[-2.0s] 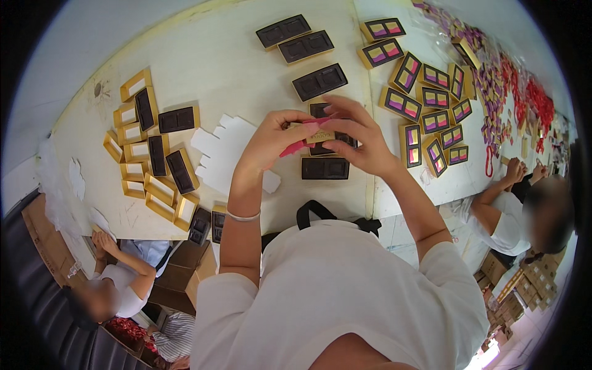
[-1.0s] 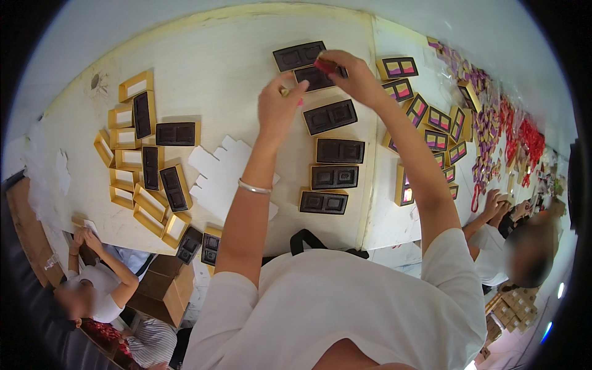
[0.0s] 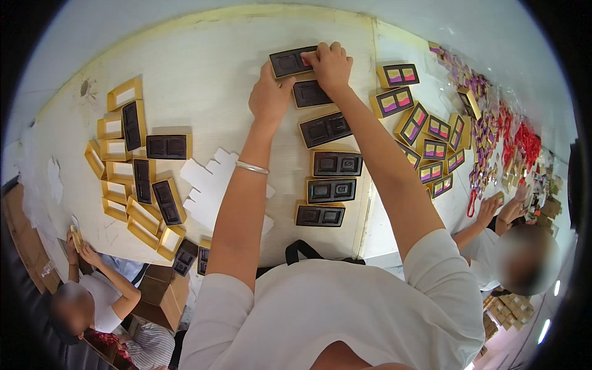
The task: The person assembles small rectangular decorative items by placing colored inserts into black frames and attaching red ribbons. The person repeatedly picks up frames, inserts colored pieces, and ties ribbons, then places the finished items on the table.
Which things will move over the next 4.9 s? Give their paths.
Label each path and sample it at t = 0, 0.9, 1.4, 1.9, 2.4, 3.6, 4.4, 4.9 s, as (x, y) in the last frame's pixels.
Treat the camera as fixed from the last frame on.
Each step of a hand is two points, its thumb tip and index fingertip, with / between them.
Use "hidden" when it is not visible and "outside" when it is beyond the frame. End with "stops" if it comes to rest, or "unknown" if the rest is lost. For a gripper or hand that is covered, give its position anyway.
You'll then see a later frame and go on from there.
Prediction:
pink and gold insert: hidden hidden hidden (324, 131) (344, 142) (337, 124) stops
pink and gold insert: hidden hidden hidden hidden hidden (327, 162) (351, 167) (346, 160)
left hand: (291, 78)/(270, 66) (316, 103)/(304, 88) (312, 112)/(301, 95) (312, 93)/(325, 103) (336, 142)/(337, 137) (311, 133)/(327, 128) (335, 166)/(330, 161) (316, 153)/(323, 152)
right hand: (305, 54)/(320, 58) (347, 94)/(345, 88) (332, 92)/(342, 87) (329, 129)/(327, 122) (346, 155)/(350, 147) (328, 178)/(335, 156) (347, 174)/(350, 166) (344, 164)/(350, 156)

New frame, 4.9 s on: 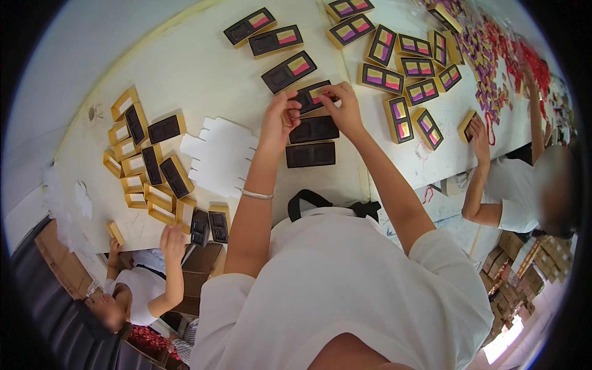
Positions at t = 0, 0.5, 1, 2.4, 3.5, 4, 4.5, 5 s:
left hand: (283, 95)/(293, 94) (313, 123)/(317, 117) (311, 129)/(305, 114) (490, 105)/(485, 99) (487, 24)/(490, 36) (510, 28)/(513, 32) (389, 119)/(407, 116) (293, 194)/(303, 199)
right hand: (319, 100)/(323, 91) (327, 138)/(329, 127) (324, 137)/(323, 130) (487, 55)/(492, 53) (485, 31)/(485, 31) (514, 36)/(517, 35) (415, 134)/(406, 127) (343, 161)/(335, 148)

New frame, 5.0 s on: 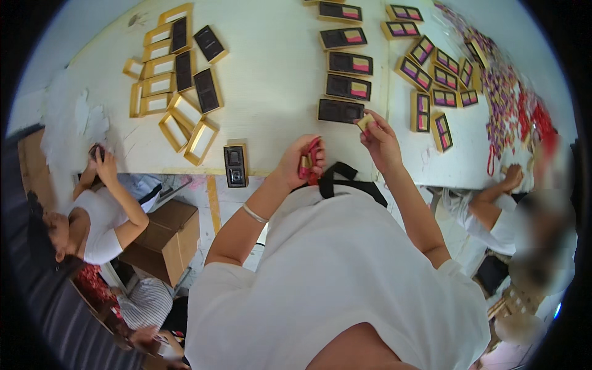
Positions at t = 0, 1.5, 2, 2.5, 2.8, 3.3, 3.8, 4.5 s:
gold box with black tray: (341, 111) (341, 111) (341, 111) (341, 111) (341, 111) (341, 111) (346, 82) (362, 99)
gold box with black tray: (236, 166) (283, 148) (344, 133) (344, 130) (338, 131) (335, 133) (316, 116) (354, 137)
red ribbon loop: hidden (255, 143) (326, 133) (330, 140) (274, 122) (286, 130) (301, 137) (326, 148)
pink and gold insert: (365, 121) (391, 103) (391, 103) (391, 103) (391, 103) (391, 103) (356, 81) (372, 97)
pink and gold insert: hidden hidden hidden (347, 146) (349, 137) (361, 136) stops
left hand: (316, 138)/(323, 145) (279, 155)/(270, 139) (330, 119)/(324, 125) (334, 137)/(334, 146) (317, 134)/(308, 108) (325, 143)/(321, 117) (319, 127)/(311, 106) (330, 107)/(337, 116)
right hand: (371, 121)/(365, 110) (376, 113)/(385, 116) (356, 144)/(361, 127) (348, 156)/(348, 143) (349, 147)/(349, 139) (358, 132)/(367, 131) (333, 90)/(339, 98) (340, 123)/(342, 113)

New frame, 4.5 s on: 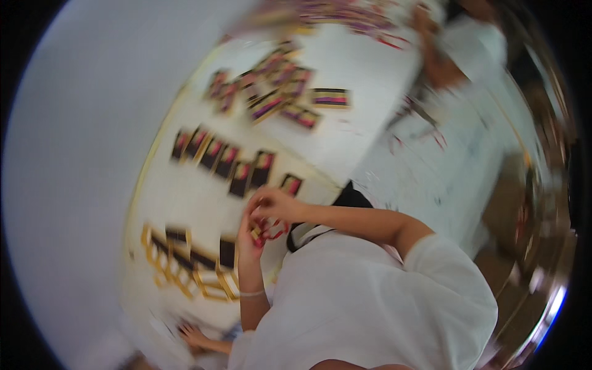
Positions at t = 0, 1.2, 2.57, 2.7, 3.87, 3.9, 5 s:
gold box with black tray: (177, 235) (177, 235) (177, 235) (177, 235) (218, 208) (219, 208) (213, 209)
gold box with black tray: (163, 247) (163, 247) (163, 247) (163, 247) (163, 247) (163, 247) (176, 218)
red ribbon loop: (275, 228) (230, 268) (238, 268) (237, 271) (212, 246) (213, 245) (189, 227)
pink and gold insert: hidden (257, 262) (237, 246) (231, 240) (240, 222) stops
left hand: (245, 210)/(258, 206) (241, 272)/(243, 266) (210, 263)/(221, 246) (214, 262)/(222, 252) (225, 220)/(211, 206) (226, 219)/(213, 205) (185, 230)/(178, 228)
right hand: (253, 214)/(250, 207) (251, 270)/(235, 271) (230, 258)/(223, 256) (222, 250)/(216, 247) (218, 198)/(215, 195) (220, 199)/(217, 197) (225, 197)/(221, 196)

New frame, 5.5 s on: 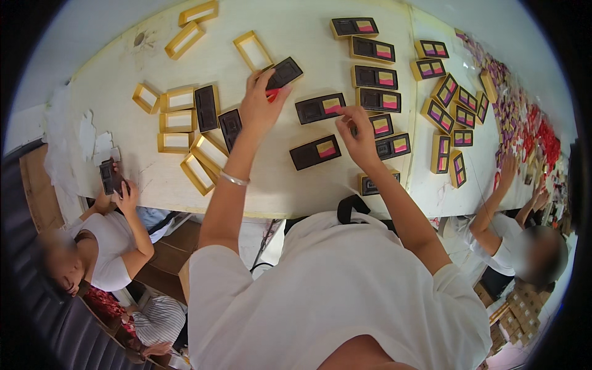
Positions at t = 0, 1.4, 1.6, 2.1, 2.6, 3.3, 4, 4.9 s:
gold box with black tray: (282, 74) (270, 78) (270, 78) (276, 81) stops
gold box with black tray: (231, 129) (231, 129) (231, 129) (231, 129) (231, 129) (236, 132) (280, 139) (279, 135)
red ribbon loop: (272, 93) hidden (273, 153) (273, 154) (249, 152) (226, 191) (242, 175) (235, 166)
pink and gold insert: hidden (283, 121) (285, 135) (285, 70) stops
pink and gold insert: hidden hidden hidden hidden (252, 155) (261, 129) (283, 139) (288, 131)
left hand: (284, 86)/(270, 72) (276, 119)/(284, 120) (279, 116)/(287, 121) (240, 128)/(253, 122) (217, 135)/(232, 125) (250, 141)/(223, 135) (272, 157)/(271, 130) (267, 150)/(271, 124)
right hand: (338, 124)/(338, 113) (297, 133)/(288, 111) (292, 141)/(283, 123) (286, 79)/(289, 74) (262, 163)/(253, 146) (269, 137)/(265, 116) (295, 145)/(288, 133) (292, 134)/(294, 130)

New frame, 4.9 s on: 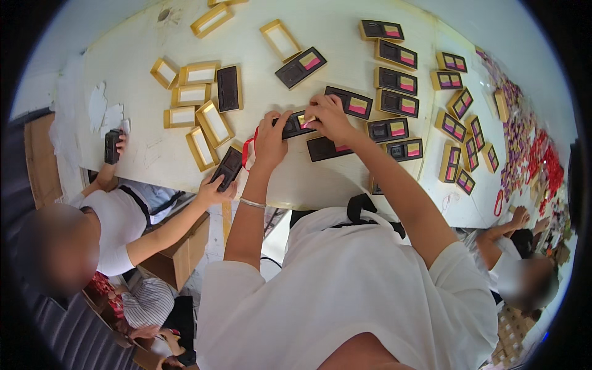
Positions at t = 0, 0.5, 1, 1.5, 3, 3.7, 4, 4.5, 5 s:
red ribbon loop: (248, 150) (373, 141) (469, 144) hidden hidden hidden hidden hidden hidden
pink and gold insert: hidden hidden hidden hidden hidden (437, 155) (329, 149) (241, 130) (275, 85)
left hand: (282, 137)/(291, 112) (303, 155)/(295, 122) (434, 171)/(436, 155) (495, 179)/(495, 173) (521, 153)/(521, 162) (432, 139)/(441, 142) (323, 157)/(335, 151) (235, 135)/(245, 130) (249, 97)/(225, 96)
right hand: (310, 125)/(312, 121) (301, 177)/(296, 134) (467, 151)/(461, 149) (532, 159)/(530, 160) (520, 160)/(521, 161) (447, 161)/(445, 153) (349, 151)/(339, 144) (272, 132)/(256, 114) (275, 82)/(274, 76)

